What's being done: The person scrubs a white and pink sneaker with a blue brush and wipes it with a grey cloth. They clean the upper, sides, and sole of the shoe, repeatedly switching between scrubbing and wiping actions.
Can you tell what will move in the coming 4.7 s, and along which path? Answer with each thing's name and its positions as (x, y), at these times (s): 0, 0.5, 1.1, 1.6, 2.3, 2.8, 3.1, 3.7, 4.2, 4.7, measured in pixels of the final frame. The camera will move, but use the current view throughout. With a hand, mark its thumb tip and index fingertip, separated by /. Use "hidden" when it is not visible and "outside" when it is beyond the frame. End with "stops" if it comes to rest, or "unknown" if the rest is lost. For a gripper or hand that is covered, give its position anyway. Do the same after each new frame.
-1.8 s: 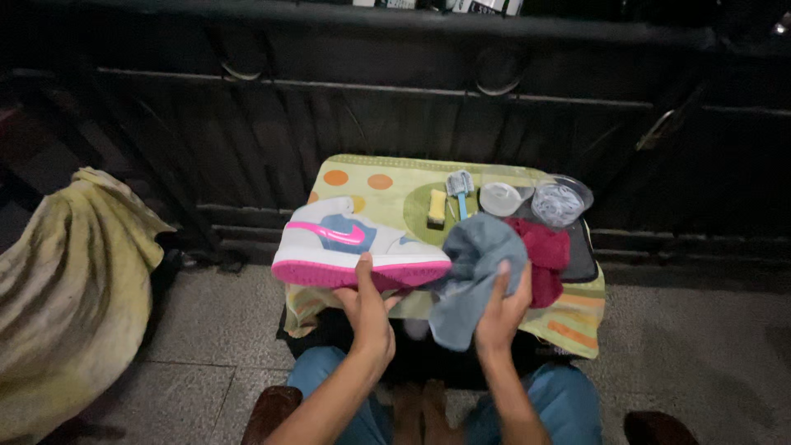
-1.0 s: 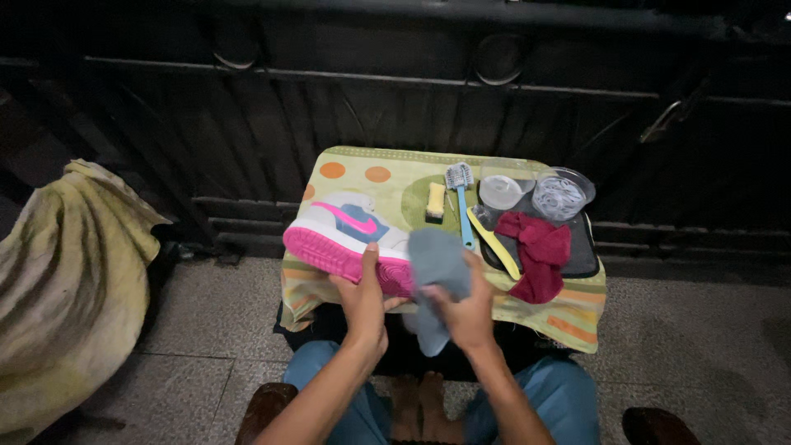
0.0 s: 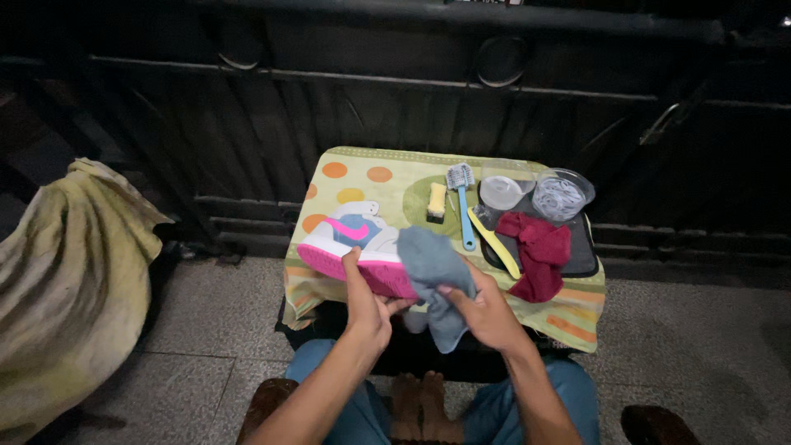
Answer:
white, blue and pink sneaker: (358, 251) (359, 240) (352, 233) (370, 235) (473, 340) (458, 346) (466, 358) (472, 342) (468, 356) (473, 362)
grey-blue cloth: (436, 276) (436, 271) (414, 203) (410, 226) stops
blue and yellow scrub brush: (492, 241) (492, 241) (492, 241) (492, 241) (492, 241) (489, 222) (511, 219) (512, 267) (510, 287) (507, 305)
left hand: (359, 244)/(376, 259) (364, 241)/(378, 247) (326, 233)/(353, 220) (352, 256)/(381, 226) (450, 331)/(468, 294) (449, 294)/(454, 286) (463, 309)/(468, 308) (472, 330)/(470, 304) (482, 337)/(482, 296) (489, 352)/(484, 304)
right hand: (439, 282)/(432, 257) (428, 258)/(440, 252) (418, 167)/(440, 163) (410, 285)/(433, 246) (502, 271)/(443, 262) (488, 246)/(503, 231) (512, 228)/(513, 226) (519, 283)/(511, 273) (507, 306)/(503, 271) (521, 289)/(527, 307)

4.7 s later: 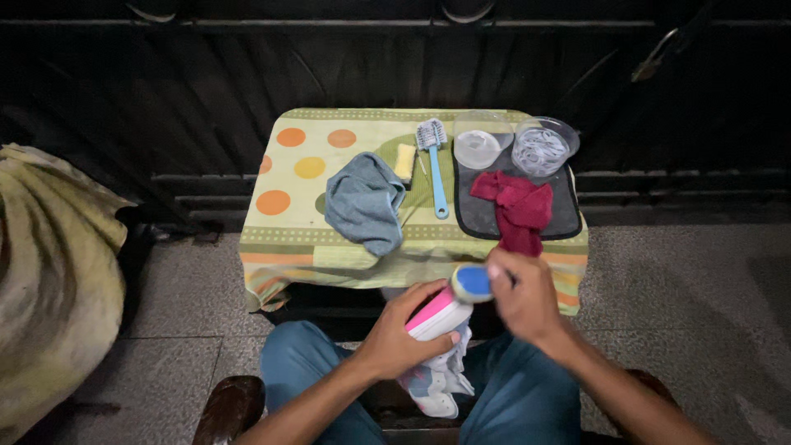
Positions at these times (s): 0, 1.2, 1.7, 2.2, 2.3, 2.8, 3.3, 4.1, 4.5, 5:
white, blue and pink sneaker: (439, 349) (439, 362) (440, 363) (436, 377) (436, 375) (430, 377) (431, 373) (424, 366) stops
blue and yellow scrub brush: (477, 282) (476, 279) (476, 284) (484, 274) (476, 278) (479, 282) (460, 320) (488, 276) (486, 281) (472, 299)
left hand: (456, 337)/(451, 283) (444, 339)/(441, 297) (454, 335)/(442, 298) (467, 358)/(456, 310) (468, 348)/(457, 307) (455, 348)/(454, 293) (457, 334)/(450, 315) (450, 326)/(432, 280) (450, 326)/(432, 278) (443, 329)/(436, 281)
right hand: (490, 265)/(498, 284) (490, 259)/(473, 272) (481, 258)/(490, 287) (467, 262)/(499, 275) (470, 263)/(492, 279) (471, 268)/(490, 276) (439, 311)/(453, 290) (464, 275)/(492, 274) (467, 270)/(501, 271) (448, 295)/(478, 282)

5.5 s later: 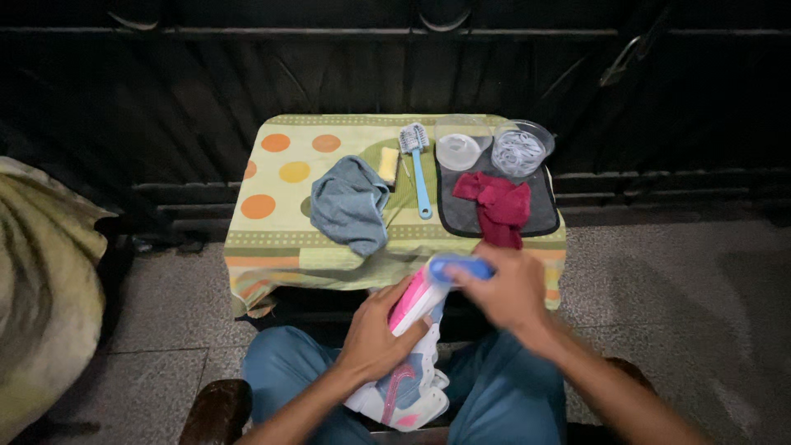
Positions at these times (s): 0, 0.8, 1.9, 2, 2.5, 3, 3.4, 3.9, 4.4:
white, blue and pink sneaker: (409, 356) (415, 350) (392, 326) (386, 322) (373, 326) (382, 379) (390, 340) (387, 378) (394, 329)
grey-blue cloth: (350, 203) (350, 203) (350, 203) (350, 203) (351, 182) (337, 308) (444, 243) (370, 297) (494, 205)
blue and yellow scrub brush: (461, 268) (516, 253) (421, 191) (398, 198) stops
left hand: (426, 322)/(417, 274) (422, 331)/(429, 278) (401, 310)/(404, 252) (399, 308)/(399, 246) (401, 313)/(403, 256) (404, 306)/(388, 285) (416, 317)/(405, 279) (417, 323)/(398, 293) (413, 317)/(404, 253)
right hand: (446, 270)/(475, 277) (505, 236)/(471, 258) (443, 208)/(458, 198) (415, 195)/(424, 186) (368, 167)/(357, 149) (363, 324)/(364, 237) (456, 233)/(456, 202) (394, 315)/(399, 233) (463, 253)/(469, 214)

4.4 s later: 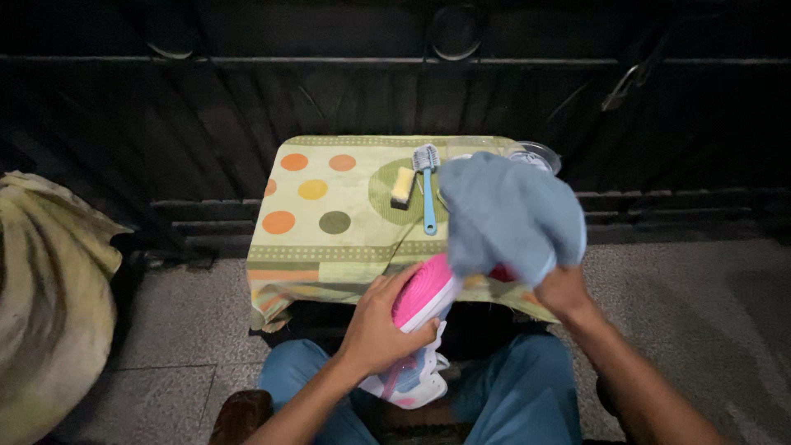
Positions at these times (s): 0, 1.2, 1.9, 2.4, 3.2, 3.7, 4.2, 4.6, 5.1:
white, blue and pink sneaker: (415, 336) (418, 375) (383, 291) (346, 252) (407, 298) (379, 275) (383, 283) (384, 281) (394, 278)
grey-blue cloth: (512, 216) (424, 286) (347, 165) (335, 206) stops
blue and yellow scrub brush: (444, 205) (444, 205) (444, 205) (444, 205) (459, 211) (479, 165) (469, 156) (485, 142) (459, 226)
left hand: (433, 324)/(423, 263) (434, 337)/(432, 311) (366, 266)/(362, 235) (286, 235)/(305, 228) (404, 292)/(431, 288) (362, 258)/(399, 251) (368, 261)/(388, 259) (373, 261)/(392, 259) (389, 262)/(396, 267)
right hand: (480, 263)/(485, 226) (432, 297)/(424, 267) (354, 163)/(368, 157) (421, 274)/(420, 244) (454, 200)/(451, 207) (491, 196)/(500, 176) (477, 156)/(490, 148) (495, 153)/(506, 142) (474, 243)/(474, 203)

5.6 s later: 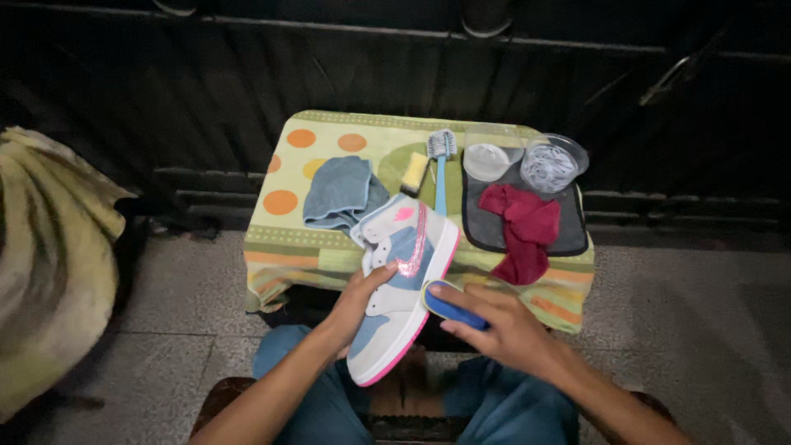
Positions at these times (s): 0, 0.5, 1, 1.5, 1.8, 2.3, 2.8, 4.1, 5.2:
blue and yellow scrub brush: (455, 307) (475, 272) (483, 263) (453, 324) (446, 325) (425, 367) (443, 325) (459, 314) (491, 269)
left hand: (400, 264)/(406, 268) (404, 263)/(411, 274) (400, 274)/(410, 273) (400, 268)/(410, 265) (397, 267)/(404, 261) (390, 260)/(398, 259) (384, 259)/(393, 255) (416, 268)/(415, 274) (413, 285)/(412, 291)
right hand: (444, 323)/(433, 289) (465, 290)/(464, 278) (471, 278)/(471, 237) (447, 350)/(426, 304) (438, 347)/(418, 305) (416, 397)/(392, 353) (431, 347)/(418, 301) (445, 327)/(441, 295) (481, 282)/(471, 238)

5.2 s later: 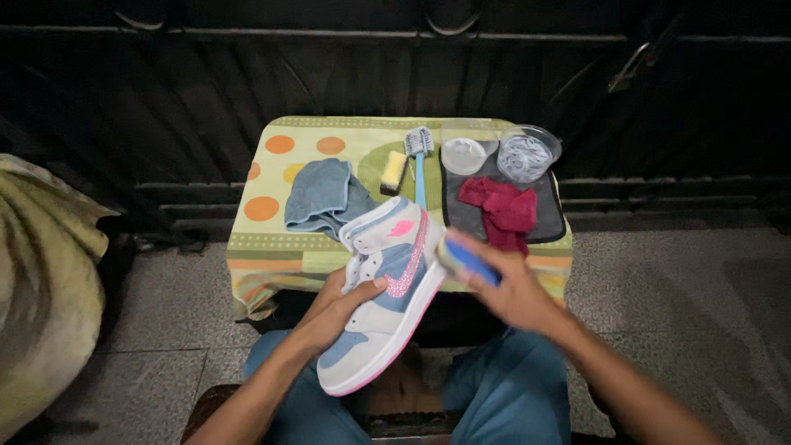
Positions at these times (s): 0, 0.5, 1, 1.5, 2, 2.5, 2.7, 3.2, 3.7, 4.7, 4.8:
white, blue and pink sneaker: (383, 290) (395, 302) (384, 292) (384, 294) (392, 300) (394, 302) (397, 307) (382, 291) (381, 293) (369, 278) (365, 278)
blue and yellow scrub brush: (470, 261) (478, 240) (473, 250) (471, 252) (485, 242) (485, 241) (488, 251) (455, 275) (440, 306) (427, 317) (436, 294)
left hand: (392, 280)/(392, 287) (396, 290)/(399, 291) (388, 283)/(389, 287) (391, 278)/(395, 282) (391, 287)/(393, 290) (389, 293)/(394, 297) (395, 297)/(400, 300) (387, 277)/(392, 284) (378, 277)/(388, 275) (363, 262)/(368, 259) (360, 261)/(367, 251)
right hand: (460, 274)/(448, 232) (485, 246)/(465, 218) (479, 263)/(461, 226) (451, 277)/(449, 228) (475, 263)/(465, 222) (482, 258)/(468, 220) (491, 253)/(467, 225) (445, 291)/(437, 247) (438, 330)/(415, 281) (422, 341)/(404, 294) (426, 317)/(420, 266)

